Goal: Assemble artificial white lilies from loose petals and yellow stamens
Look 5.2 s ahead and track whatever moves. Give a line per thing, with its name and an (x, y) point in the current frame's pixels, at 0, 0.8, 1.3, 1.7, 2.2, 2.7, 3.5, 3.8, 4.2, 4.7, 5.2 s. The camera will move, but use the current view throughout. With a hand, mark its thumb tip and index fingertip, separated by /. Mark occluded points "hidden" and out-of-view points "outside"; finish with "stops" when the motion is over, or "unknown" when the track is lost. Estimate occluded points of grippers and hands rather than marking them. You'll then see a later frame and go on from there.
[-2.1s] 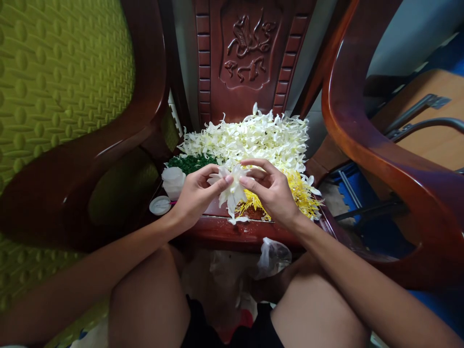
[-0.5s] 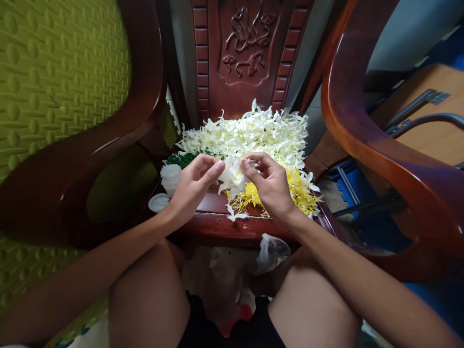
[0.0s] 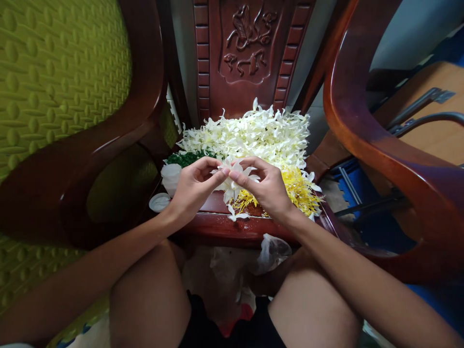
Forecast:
layered white artificial lily: (232, 181) (228, 178) (227, 177) (227, 177) (229, 174) (229, 174) (231, 173) (234, 171) (228, 172) (227, 176) (227, 169)
left hand: (232, 170)/(225, 171) (230, 166)/(223, 169) (228, 165)/(221, 170) (227, 166)/(225, 171) (227, 164)/(221, 168) (225, 168)/(222, 172) (227, 169)/(223, 170) (227, 171)/(224, 171) (227, 167)/(216, 160) stops
right hand: (229, 173)/(235, 168) (226, 172)/(233, 162) (225, 169)/(232, 159) (225, 169)/(232, 161) (229, 164)/(235, 155) (226, 167)/(232, 156) (228, 165)/(232, 155) (230, 162)/(235, 154) (224, 166)/(231, 156) (225, 166)/(231, 154) (232, 162)/(236, 150)

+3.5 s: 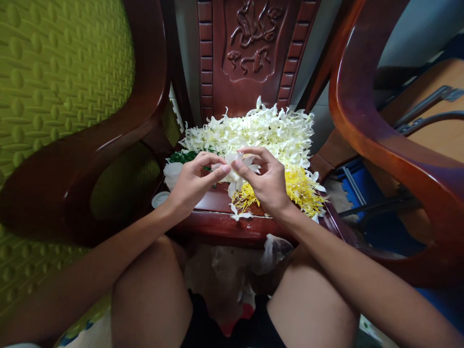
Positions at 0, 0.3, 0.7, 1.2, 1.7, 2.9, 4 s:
left hand: (232, 168)/(227, 169) (231, 170)/(228, 170) (232, 166)/(220, 158) (229, 163)/(222, 162) (232, 166)/(221, 161) (238, 168)/(228, 167) (232, 162)/(228, 162)
right hand: (232, 163)/(237, 154) (234, 161)/(239, 152) (229, 164)/(235, 154) (229, 165)/(235, 153) (236, 160)/(240, 148) (236, 166)/(241, 158) (235, 170)/(240, 163)

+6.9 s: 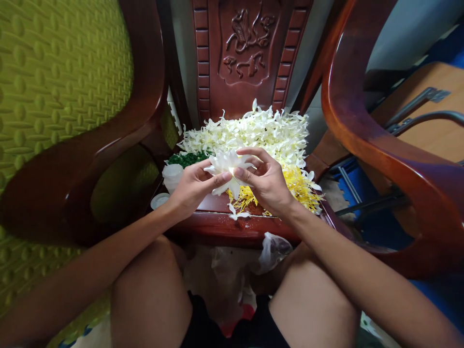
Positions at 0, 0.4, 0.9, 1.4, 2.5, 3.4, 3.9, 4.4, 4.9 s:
layered white artificial lily: (231, 171) (226, 171) (181, 154) (173, 173) (192, 173) (197, 171) (202, 171) (196, 186) (193, 175)
pink-handled needle tool: hidden hidden hidden hidden hidden hidden (193, 171) (188, 185) hidden
small green calyx: hidden hidden hidden hidden (200, 171) (205, 169) (209, 167) (205, 180) (203, 169)
left hand: (232, 173)/(230, 170) (227, 173)/(226, 170) (183, 158)/(183, 154) (175, 172)/(175, 170) (198, 168)/(198, 170) (200, 164)/(201, 173) (197, 182)/(195, 191) (191, 194)/(186, 200) (182, 180)/(179, 190)
right hand: (233, 172)/(238, 154) (232, 169)/(232, 153) (227, 170)/(222, 162) (212, 191)/(208, 191) (202, 178)/(201, 171) (210, 173)/(203, 172) (213, 171)/(210, 166) (201, 185)/(208, 187) (211, 180)/(209, 144)

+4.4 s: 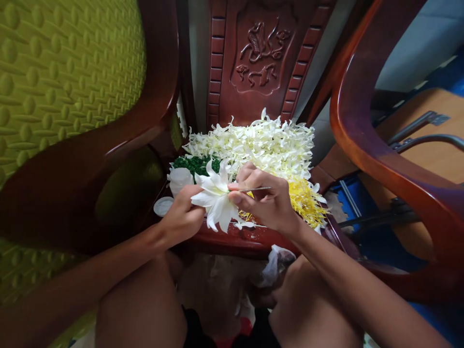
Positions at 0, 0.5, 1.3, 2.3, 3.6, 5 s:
layered white artificial lily: (217, 196) (208, 182) (223, 194) (255, 179) (291, 160) (276, 204)
pink-handled needle tool: (206, 193) hidden hidden (234, 174) (272, 213) (231, 165)
small green calyx: (231, 191) (219, 177) hidden (266, 181) (302, 154) hidden
left hand: (208, 204)/(204, 209) (197, 187)/(194, 197) (202, 197)/(207, 206) (234, 174)/(236, 171) (287, 230)/(268, 244) (240, 174)/(233, 181)
right hand: (227, 197)/(233, 199) (236, 192)/(236, 154) (240, 196)/(234, 201) (267, 189)/(268, 188) (297, 176)/(305, 172) (285, 197)/(286, 172)

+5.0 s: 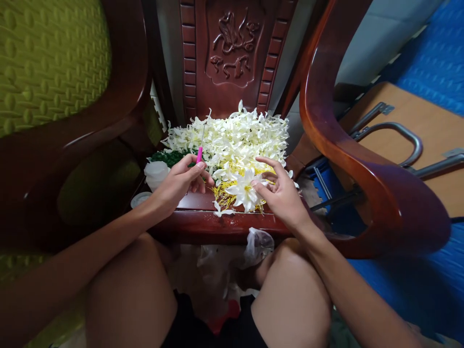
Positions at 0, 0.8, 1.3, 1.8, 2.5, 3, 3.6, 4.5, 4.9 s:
pink-handled needle tool: (199, 155) (196, 157) (185, 156) (183, 165) (179, 174) (195, 172) (202, 172) (209, 173) (208, 174)
small white petal piece: hidden hidden hidden hidden (206, 165) (213, 167) (217, 171) (223, 172) (221, 170)
left hand: (208, 162)/(203, 170) (203, 167)/(198, 172) (194, 165)/(189, 169) (186, 163)/(187, 171) (182, 176)/(181, 179) (201, 173)/(199, 176) (214, 174)/(211, 178) (219, 175)/(214, 178) (219, 174)/(214, 179)
right hand: (252, 182)/(254, 160) (316, 238)/(320, 236) unknown

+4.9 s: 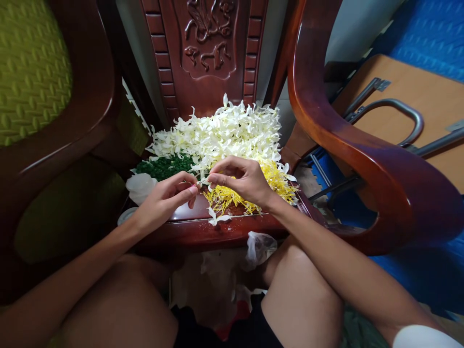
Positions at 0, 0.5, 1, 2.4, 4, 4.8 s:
small white petal piece: (204, 182) (206, 181) (207, 178) (222, 180) hidden hidden
left hand: (202, 187)/(199, 190) (200, 186)/(196, 191) (200, 187)/(198, 192) (212, 188)/(207, 194) (185, 183)/(184, 190) (185, 187)/(189, 194)
right hand: (210, 181)/(212, 177) (211, 176)/(212, 173) (212, 179)/(214, 172) (226, 185)/(228, 181) (249, 141)/(250, 134) (196, 193)/(200, 184)

